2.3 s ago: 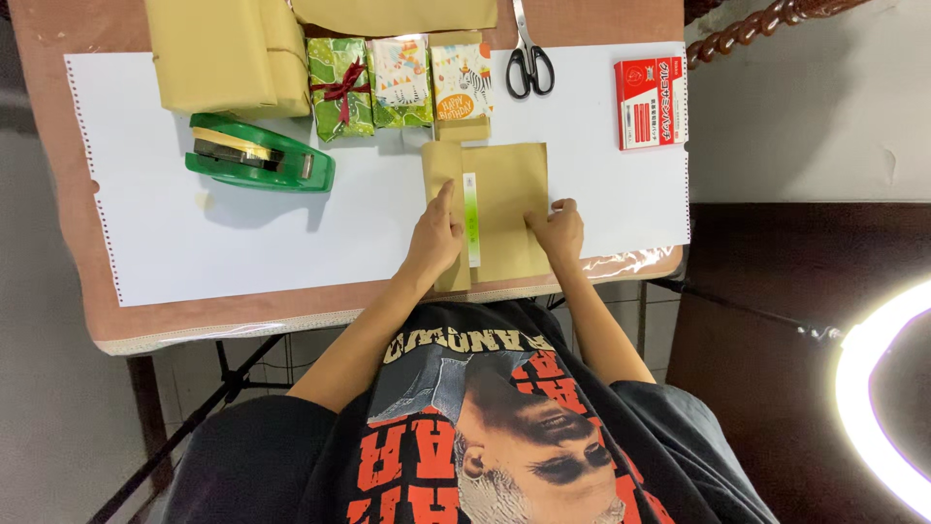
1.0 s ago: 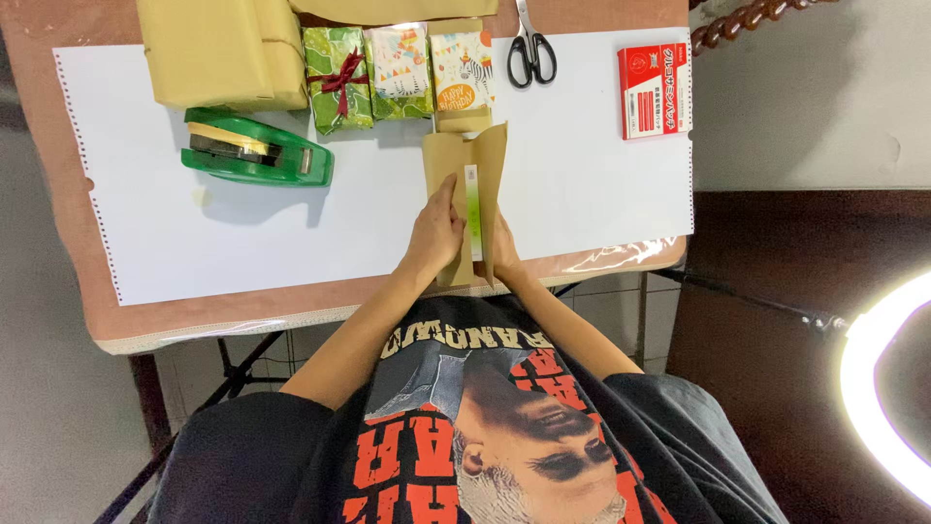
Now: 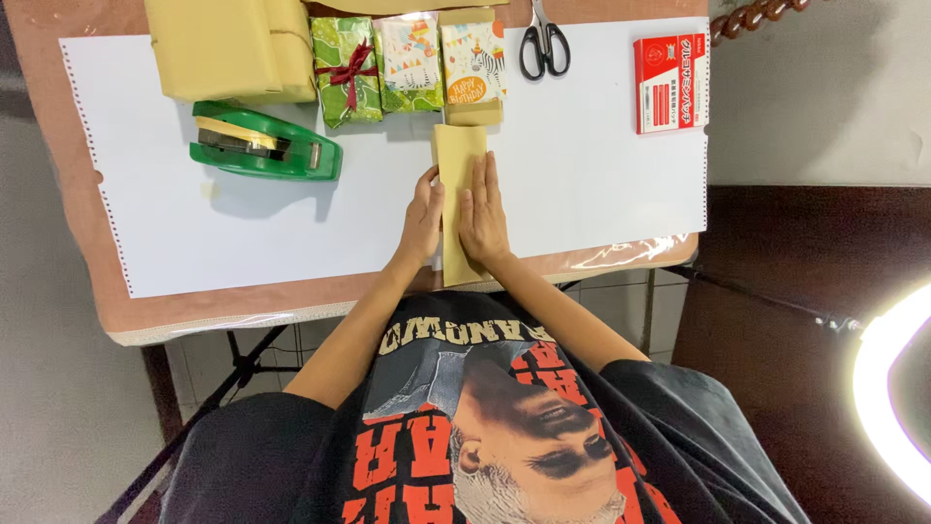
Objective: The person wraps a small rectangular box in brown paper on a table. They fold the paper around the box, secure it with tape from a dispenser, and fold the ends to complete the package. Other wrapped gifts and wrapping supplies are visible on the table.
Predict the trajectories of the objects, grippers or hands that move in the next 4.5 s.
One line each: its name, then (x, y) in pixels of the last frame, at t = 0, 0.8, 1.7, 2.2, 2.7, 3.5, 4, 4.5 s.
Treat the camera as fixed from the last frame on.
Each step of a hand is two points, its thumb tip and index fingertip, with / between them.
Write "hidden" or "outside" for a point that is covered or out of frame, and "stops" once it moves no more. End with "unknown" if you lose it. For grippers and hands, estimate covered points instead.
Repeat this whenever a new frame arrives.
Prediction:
left hand: (436, 185)/(437, 167) (443, 206)/(438, 191) (440, 209)/(431, 212) (439, 188)/(432, 201) (425, 196)/(428, 199) (423, 160)/(422, 178) (423, 146)/(422, 171) (431, 179)/(429, 182)
right hand: (468, 192)/(481, 157) (467, 193)/(477, 158) (466, 193)/(476, 159) (461, 194)/(476, 158) (441, 203)/(476, 158) (435, 212)/(476, 157) stops

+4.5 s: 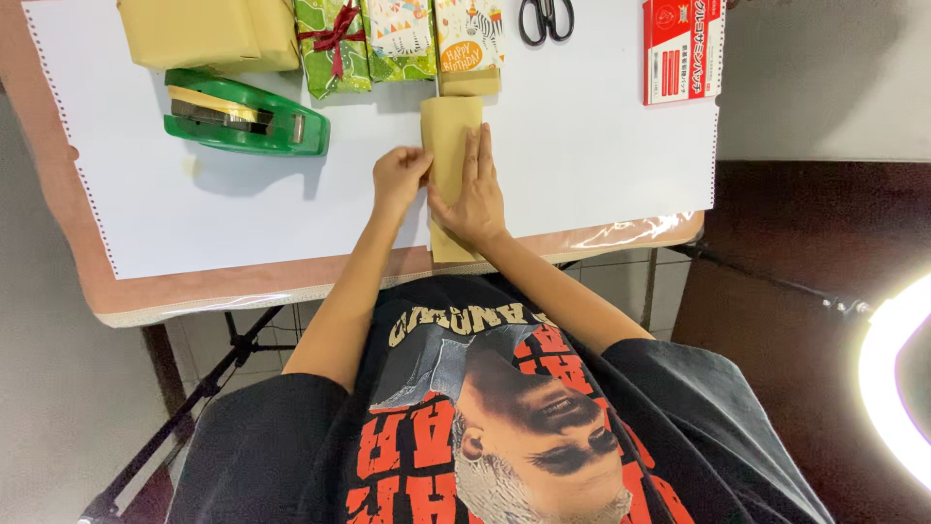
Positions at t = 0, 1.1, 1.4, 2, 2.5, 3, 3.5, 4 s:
brown wrapping paper: (454, 179) (457, 175) (459, 173) (460, 176) (460, 176) (459, 174) (458, 190) (462, 206)
left hand: (430, 152)/(429, 155) (436, 160)/(441, 147) (438, 158)/(441, 148) (439, 159)/(441, 147) (439, 163)/(437, 164) (460, 206)/(446, 152) (454, 225)/(446, 179) (447, 228)/(457, 189)
right hand: (432, 186)/(477, 129) (436, 220)/(455, 165) (459, 270)/(433, 247) (482, 222)/(477, 201) (483, 175)/(486, 167) (476, 194)/(475, 200) (485, 208)/(458, 165) (476, 209)/(474, 184)

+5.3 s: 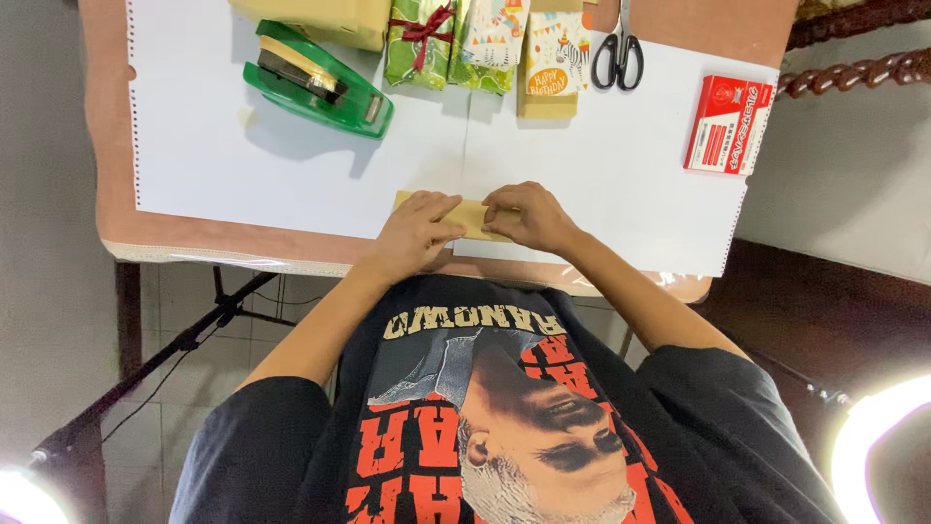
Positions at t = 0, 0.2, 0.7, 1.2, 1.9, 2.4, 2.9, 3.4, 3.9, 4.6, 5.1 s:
piece of clear tape: hidden hidden hidden hidden (378, 104) (383, 108) (406, 123) (476, 206) hidden hidden hidden
right hand: (488, 228)/(489, 213) (476, 220)/(476, 206) (363, 97)/(372, 95) (366, 96)/(377, 98) (383, 113)/(396, 121) (388, 117)/(392, 112) (408, 124)/(410, 119) (484, 212)/(473, 202) (486, 238)/(463, 199) (470, 232)/(468, 201) (477, 222)/(483, 199)

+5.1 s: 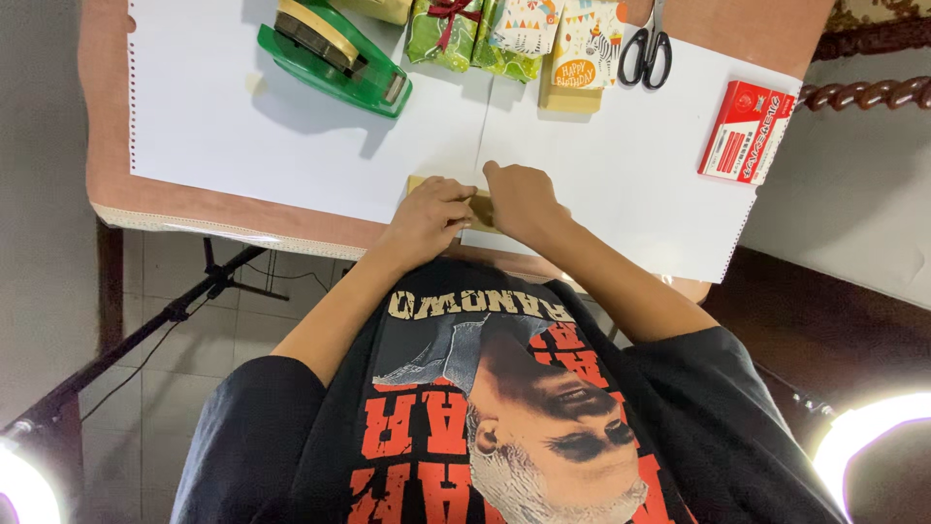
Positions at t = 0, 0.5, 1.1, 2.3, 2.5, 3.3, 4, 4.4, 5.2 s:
brown wrapping paper: (483, 210) (490, 207) (506, 182) (508, 186) (509, 188) (506, 190) stops
left hand: (468, 225)/(469, 217) (456, 228)/(486, 217) (472, 206)/(486, 173) (503, 164)/(502, 123) (505, 159)/(505, 120) (509, 156)/(502, 113) (507, 180)/(529, 156) (508, 183)/(531, 156) (518, 183)/(535, 159)
right hand: (489, 206)/(497, 183) (509, 217)/(526, 186) (538, 200)/(588, 142) (527, 183)/(550, 146) (526, 186)/(551, 144) (524, 189)/(553, 153) (547, 171)/(586, 145) (538, 161)/(553, 163) (549, 193)/(554, 170)

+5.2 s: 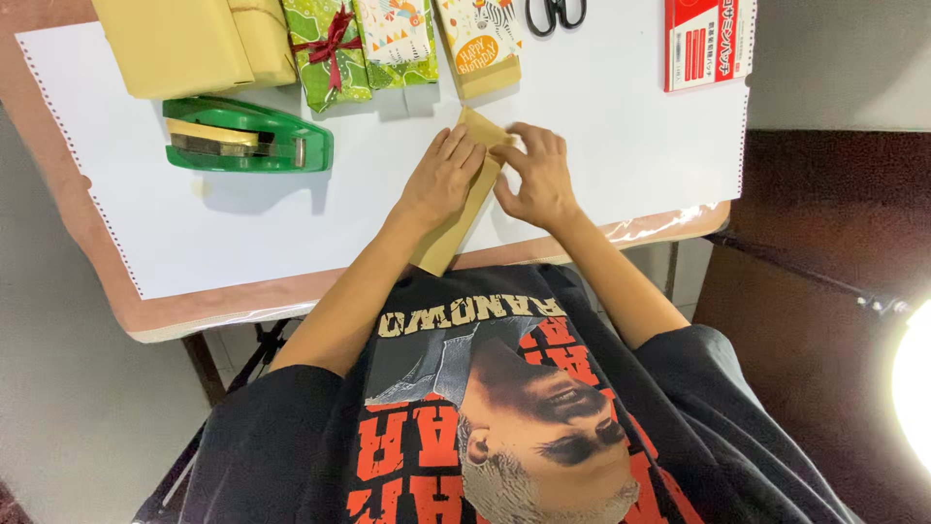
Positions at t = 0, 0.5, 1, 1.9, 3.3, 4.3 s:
left hand: (471, 175)/(480, 145) (485, 176)/(487, 147) (491, 169)/(487, 151) (496, 170)/(492, 153) (457, 162)/(452, 141) (412, 137)/(409, 141)
right hand: (501, 176)/(496, 152) (493, 166)/(498, 152) (502, 163)/(503, 155) (480, 118)/(461, 109) (472, 173)/(475, 138) (461, 171)/(450, 143)

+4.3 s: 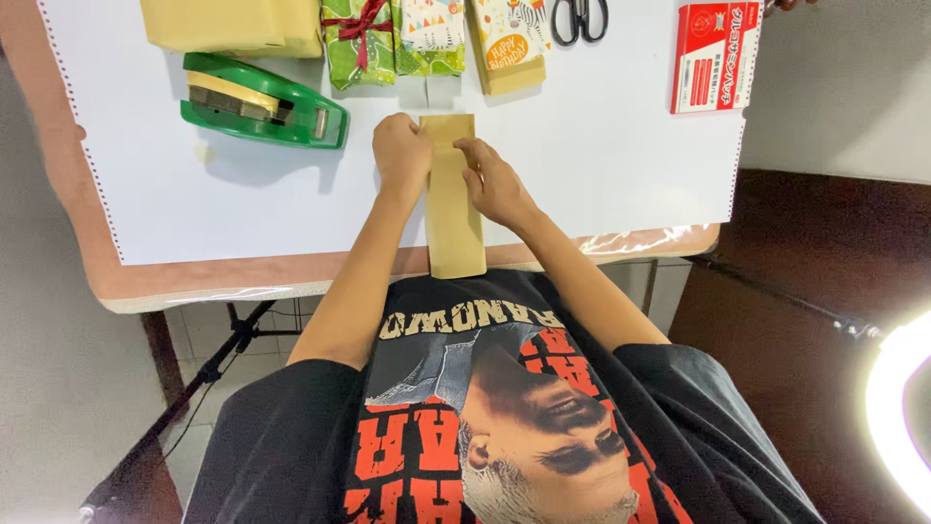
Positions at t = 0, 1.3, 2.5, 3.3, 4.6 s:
left hand: (420, 133)/(416, 137) (442, 167)/(436, 147) (443, 165)/(446, 149) (447, 166)/(446, 149) (445, 166)/(455, 147)
right hand: (469, 172)/(460, 143) (465, 174)/(450, 143) (466, 137)/(469, 140) (476, 144)/(464, 143) (467, 149)/(466, 149)

